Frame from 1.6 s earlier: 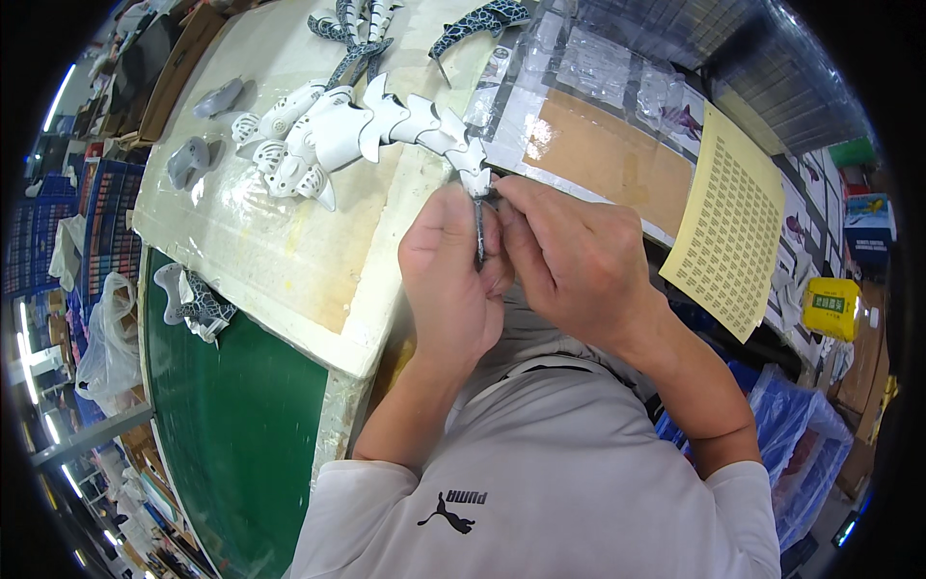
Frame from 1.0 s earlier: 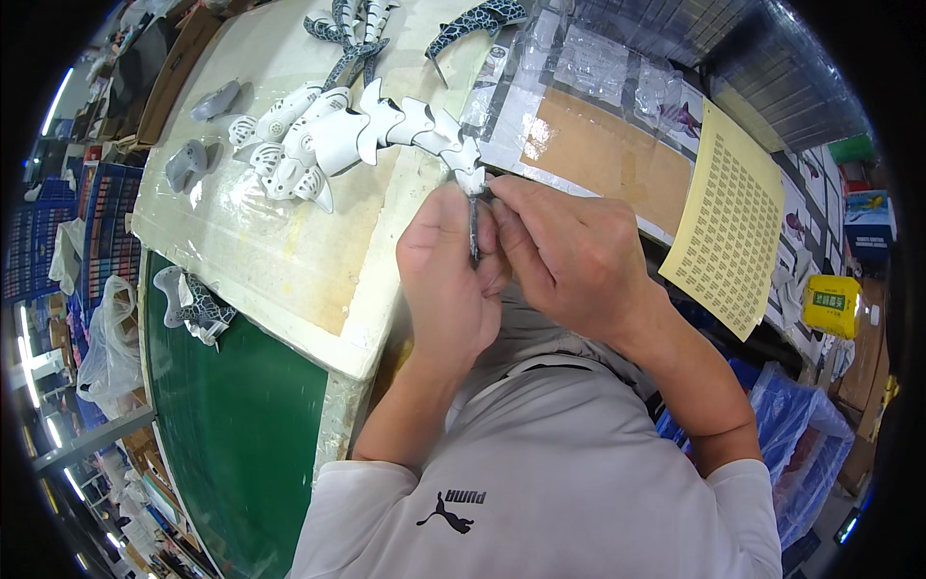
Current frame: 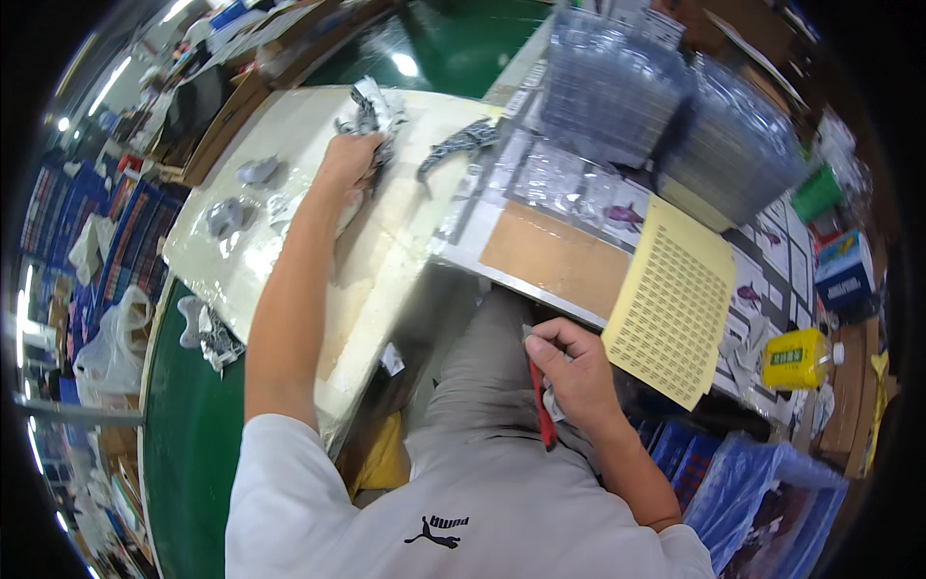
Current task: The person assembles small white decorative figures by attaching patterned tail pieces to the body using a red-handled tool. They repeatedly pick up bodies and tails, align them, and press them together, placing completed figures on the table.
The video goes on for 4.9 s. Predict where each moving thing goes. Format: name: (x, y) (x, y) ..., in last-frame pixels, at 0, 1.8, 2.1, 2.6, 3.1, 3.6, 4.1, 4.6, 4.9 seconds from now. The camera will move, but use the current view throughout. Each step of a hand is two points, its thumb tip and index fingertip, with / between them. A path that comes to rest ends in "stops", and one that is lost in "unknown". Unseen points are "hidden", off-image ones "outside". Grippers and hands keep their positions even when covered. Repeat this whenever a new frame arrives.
assembled white shark toy with patterned tail: (354, 195) (340, 208) stops
red utility knife: (540, 394) (641, 274) (646, 265) (632, 222) (620, 217) (608, 212) stops
crumpled white rag: (554, 404) (624, 334) (629, 327) (667, 314) (699, 303) (726, 293) (738, 282) (749, 294) (749, 294)
shark body with white belly and patterned back: (218, 342) (218, 342) (218, 342) (218, 342) (226, 346) (207, 341) (248, 311) (288, 328) (494, 389)
grey remote controller: (190, 320) (190, 320) (190, 320) (190, 320) (193, 314) (180, 300) (227, 263) (248, 264) (245, 264)
left hand: (384, 137)/(380, 159) (620, 307)/(613, 321) (623, 302)/(611, 322) (439, 264)/(427, 246) (212, 315)/(202, 319) (187, 312)/(195, 307) (236, 279)/(221, 268) (270, 291)/(315, 273) (501, 357)/(525, 340)
right hand: (532, 345)/(527, 351) (624, 267)/(610, 278) (629, 265)/(614, 276) (641, 201)/(640, 206) (710, 217)/(708, 235) (739, 285)/(734, 264) (740, 275)/(750, 271) (738, 348)/(750, 344) (746, 334)/(761, 317)

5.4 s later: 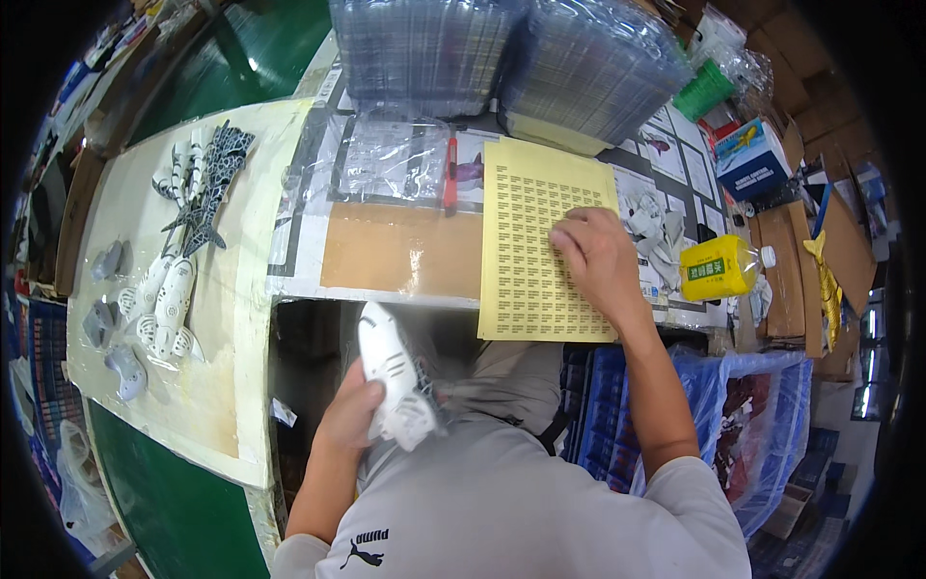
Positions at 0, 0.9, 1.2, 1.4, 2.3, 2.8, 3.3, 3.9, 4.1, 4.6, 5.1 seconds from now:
shark body with white belly and patterned back: (395, 376) (439, 306) (500, 295) (516, 278) (496, 284) (496, 284) (493, 281) (471, 290) (469, 293) (463, 298) (462, 296)
left hand: (378, 384)/(409, 338) (458, 329)/(443, 273) (513, 318)/(497, 260) (519, 301)/(499, 257) (514, 301)/(499, 259) (513, 302)/(499, 260) (514, 297)/(501, 253) (498, 330)/(479, 260) (495, 336)/(475, 262) (487, 337)/(468, 268) (480, 336)/(465, 266)
right hand: (558, 235)/(561, 221) (526, 173)/(526, 171) (515, 174)/(518, 170) (519, 170)/(521, 167) (511, 174)/(517, 174) (510, 175)/(515, 172) (519, 159)/(517, 170) (492, 255)/(481, 251) (486, 261)/(477, 254) (473, 265)/(470, 255) (471, 262)/(469, 261)

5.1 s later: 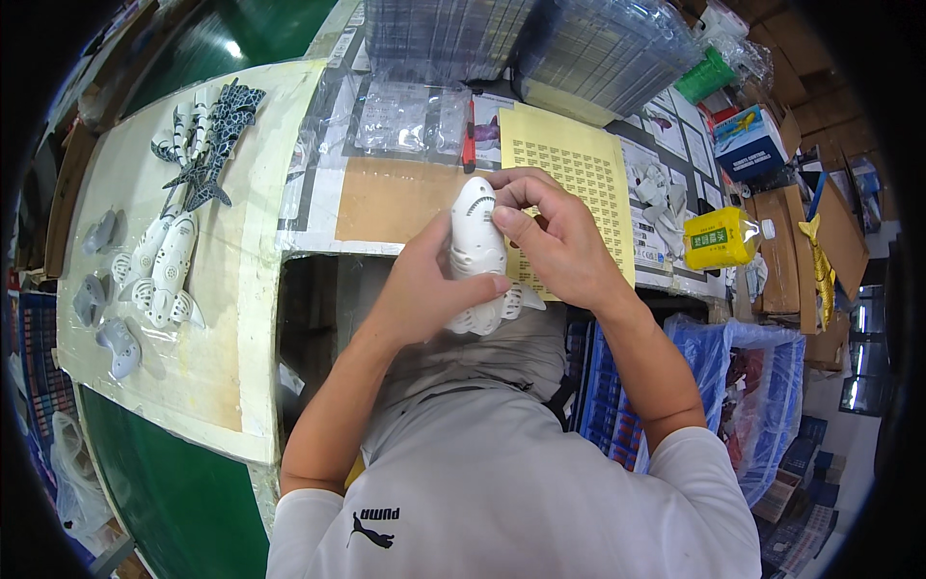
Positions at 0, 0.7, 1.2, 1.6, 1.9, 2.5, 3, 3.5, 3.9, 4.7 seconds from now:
shark body with white belly and patterned back: (479, 253) (479, 258) (478, 265) (340, 298) (306, 294) (282, 307) (325, 234) (336, 233) (339, 207) (215, 334)
patterned segmented shark tail: (227, 135) (227, 135) (227, 135) (227, 135) (234, 130) (444, 57) (481, 269) (479, 252) (505, 224) (208, 130)
left hand: (506, 287)/(487, 220) (506, 293)/(486, 230) (499, 300)/(477, 233) (346, 334)/(361, 236) (302, 314)/(306, 250) (225, 319)/(260, 251) (259, 247)/(309, 184) (304, 264)/(287, 174) (253, 257)/(282, 189) (214, 324)/(214, 249)
right hand: (498, 212)/(493, 213) (499, 223)/(493, 229) (486, 224)/(489, 196) (321, 170)/(321, 170) (246, 106)/(264, 104) (617, 7)/outside (468, 320)/(480, 202) (459, 293)/(470, 221) (485, 237)/(469, 197) (484, 119)/(486, 78)

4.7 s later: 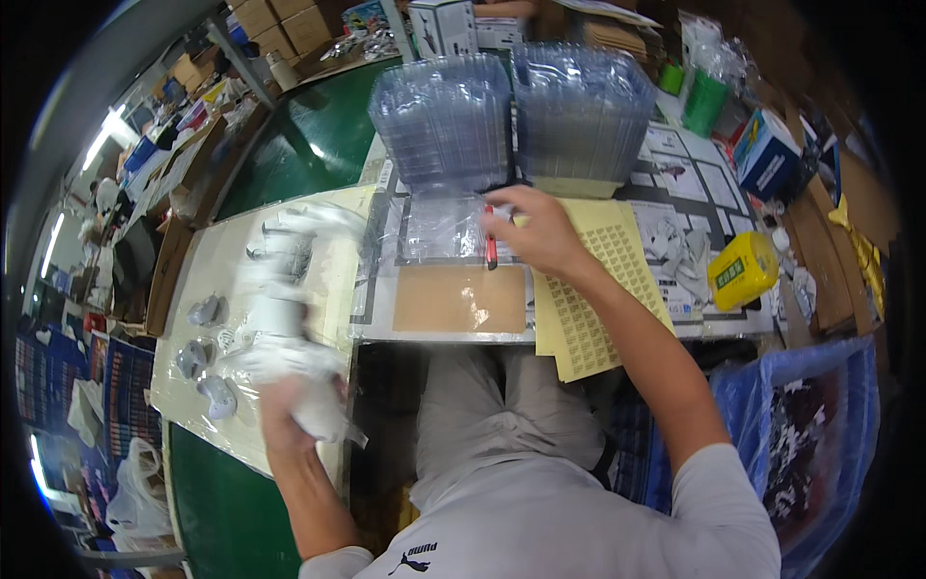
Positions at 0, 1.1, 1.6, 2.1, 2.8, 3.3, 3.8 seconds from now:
shark body with white belly and patterned back: (297, 384) (347, 399) (384, 403) (374, 334) (388, 243) (394, 259) (428, 249)
patterned segmented shark tail: (289, 253) (328, 275) (443, 321) (504, 291) (421, 213) hidden hidden
clear plastic blister tray: (440, 227) (440, 227) (440, 227) (440, 227) (440, 227) (444, 284) (449, 275)
left hand: (295, 375)/(299, 332) (351, 397)/(332, 329) (392, 404)/(401, 333) (330, 296)/(398, 277) (400, 298)/(386, 289) (391, 269)/(381, 232) (393, 296)/(392, 272)
right hand: (487, 224)/(486, 188) (476, 307)/(459, 285) (452, 333)/(440, 317) (510, 269)/(461, 284) (430, 233)/(419, 209) (416, 260)/(424, 233) (475, 243)/(486, 230)

